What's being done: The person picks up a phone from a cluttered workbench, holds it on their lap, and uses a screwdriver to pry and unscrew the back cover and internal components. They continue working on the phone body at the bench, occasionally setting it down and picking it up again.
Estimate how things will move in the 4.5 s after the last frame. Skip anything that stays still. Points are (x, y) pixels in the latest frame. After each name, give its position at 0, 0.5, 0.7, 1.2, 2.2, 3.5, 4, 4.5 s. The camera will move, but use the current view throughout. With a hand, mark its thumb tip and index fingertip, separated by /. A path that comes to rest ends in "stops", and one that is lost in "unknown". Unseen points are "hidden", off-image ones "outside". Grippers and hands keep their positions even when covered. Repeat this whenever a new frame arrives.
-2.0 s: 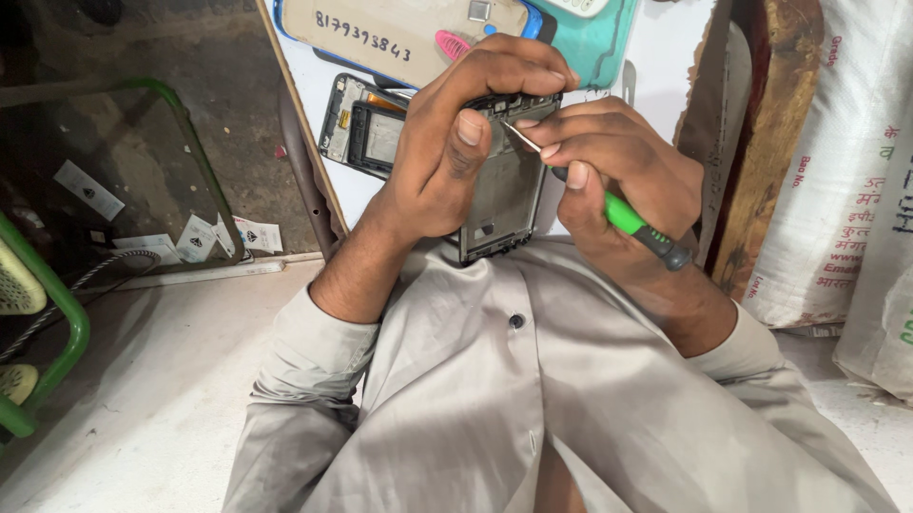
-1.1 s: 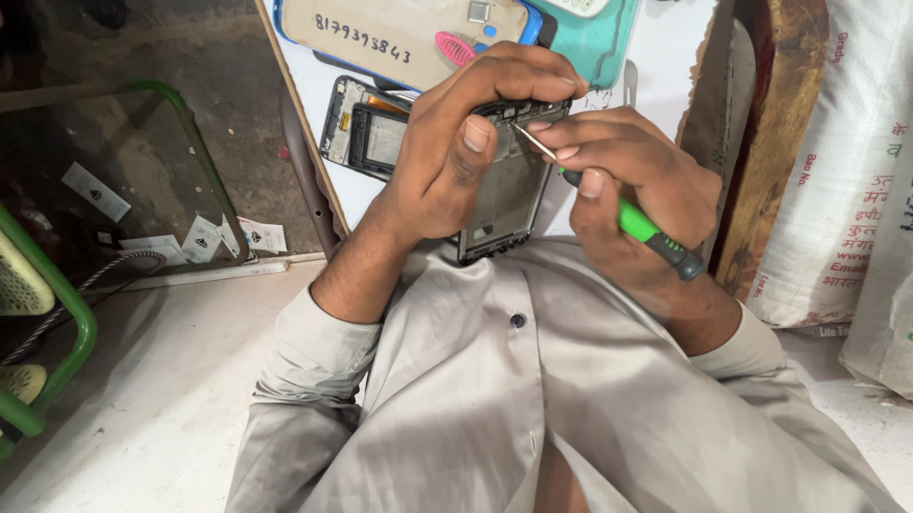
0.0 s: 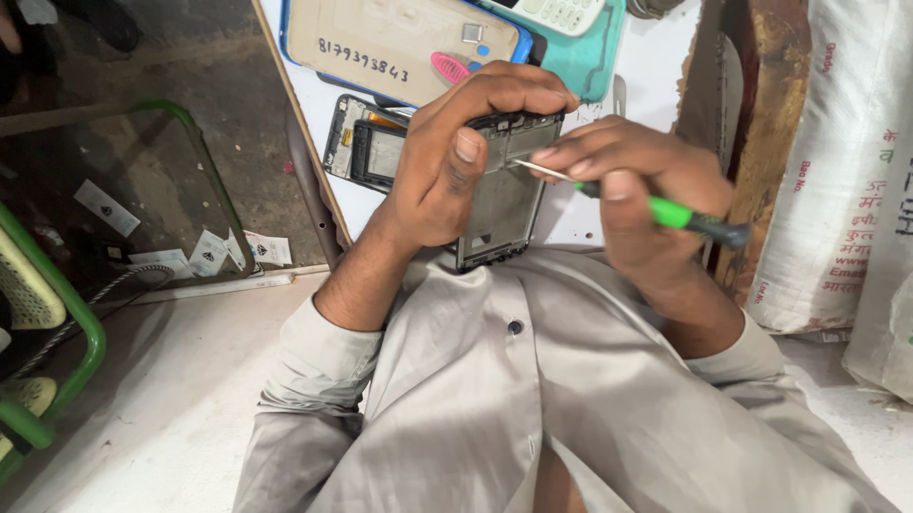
gray metal phone frame: (505, 191) (508, 176) (508, 177) (509, 160) (502, 156) (509, 160) (494, 154) (499, 147)
green and black screwdriver: (635, 204) (680, 193) (689, 227) (676, 182) (569, 120) (627, 142) (561, 132) (570, 104)
left hand: (466, 140)/(545, 106) (465, 141)/(542, 97) (455, 144)/(543, 97) (480, 125)/(553, 66) (490, 80)/(549, 21) (461, 128)/(545, 49) (471, 106)/(540, 34) (477, 98)/(539, 28)
right hand: (615, 179)/(586, 169) (673, 221)/(637, 148) (717, 284)/(620, 169) (660, 193)/(634, 136) (515, 104)/(523, 89) (537, 130)/(560, 123) (515, 122)/(514, 107) (526, 103)/(534, 89)

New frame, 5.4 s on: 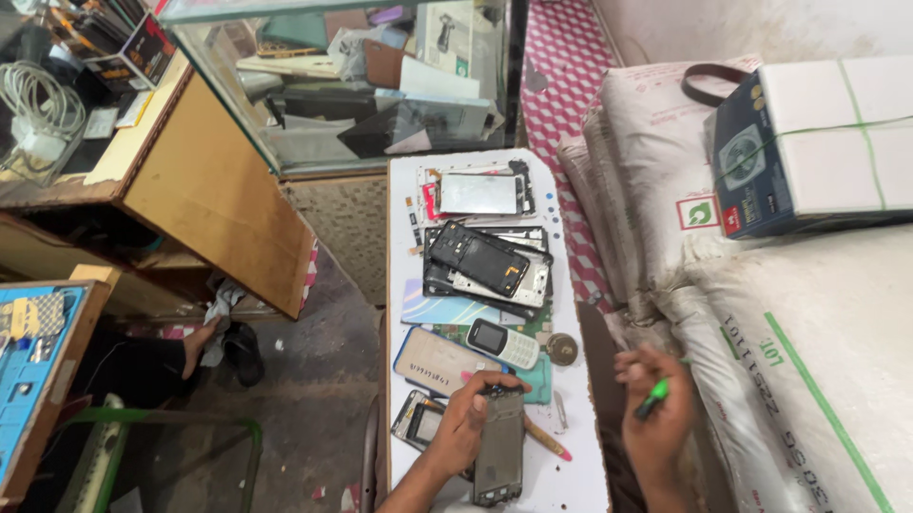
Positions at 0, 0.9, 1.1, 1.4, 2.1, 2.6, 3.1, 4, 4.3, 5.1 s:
gray metal phone frame: (501, 446) (499, 411) (510, 404) (513, 403) stops
green and black screwdriver: (660, 389) (558, 426) (572, 411) (572, 408) (571, 396) stops
left hand: (478, 399)/(513, 386) (481, 378)/(494, 349) (490, 370)/(494, 345) (494, 363)/(499, 346) (496, 362)/(498, 344) (498, 365)/(499, 340) (498, 371)/(499, 336) stops
right hand: (628, 372)/(636, 352) (528, 419)/(530, 402) (539, 400)/(537, 389) (538, 392)/(539, 385) (541, 382)/(545, 374) stops

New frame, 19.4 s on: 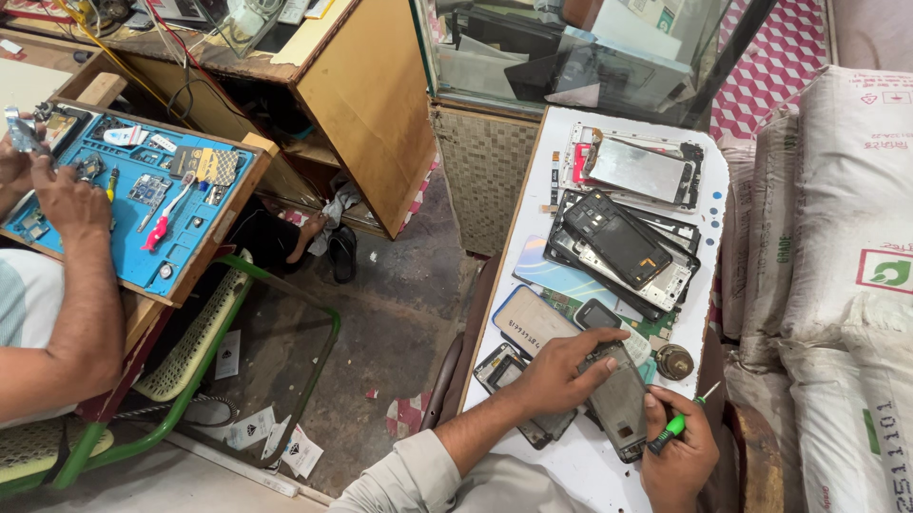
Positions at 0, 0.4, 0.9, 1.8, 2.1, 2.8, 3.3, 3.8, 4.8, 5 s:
gray metal phone frame: (618, 400) (617, 400) (618, 400) (619, 400) (622, 402) (614, 403) (617, 357) (630, 368) stops
green and black screwdriver: (682, 419) (682, 419) (682, 419) (684, 419) (688, 427) (687, 421) (723, 461) (628, 417) (636, 422) (622, 420)
left hand: (611, 365)/(623, 333) (613, 366)/(623, 333) (611, 365)/(624, 333) (612, 367)/(624, 334) (613, 373)/(626, 339) (584, 356)/(626, 371) (554, 321)/(595, 327) (570, 328)/(607, 341) (571, 319)/(612, 334) (566, 318)/(608, 335)
right hand: (648, 397)/(655, 388) (648, 396)/(655, 388) (648, 397)/(655, 389) (648, 397)/(657, 389) (653, 402)/(660, 392) (648, 402)/(652, 390) (740, 491)/(709, 417) (606, 393)/(615, 382) (618, 396)/(621, 392) (597, 398)/(613, 391)

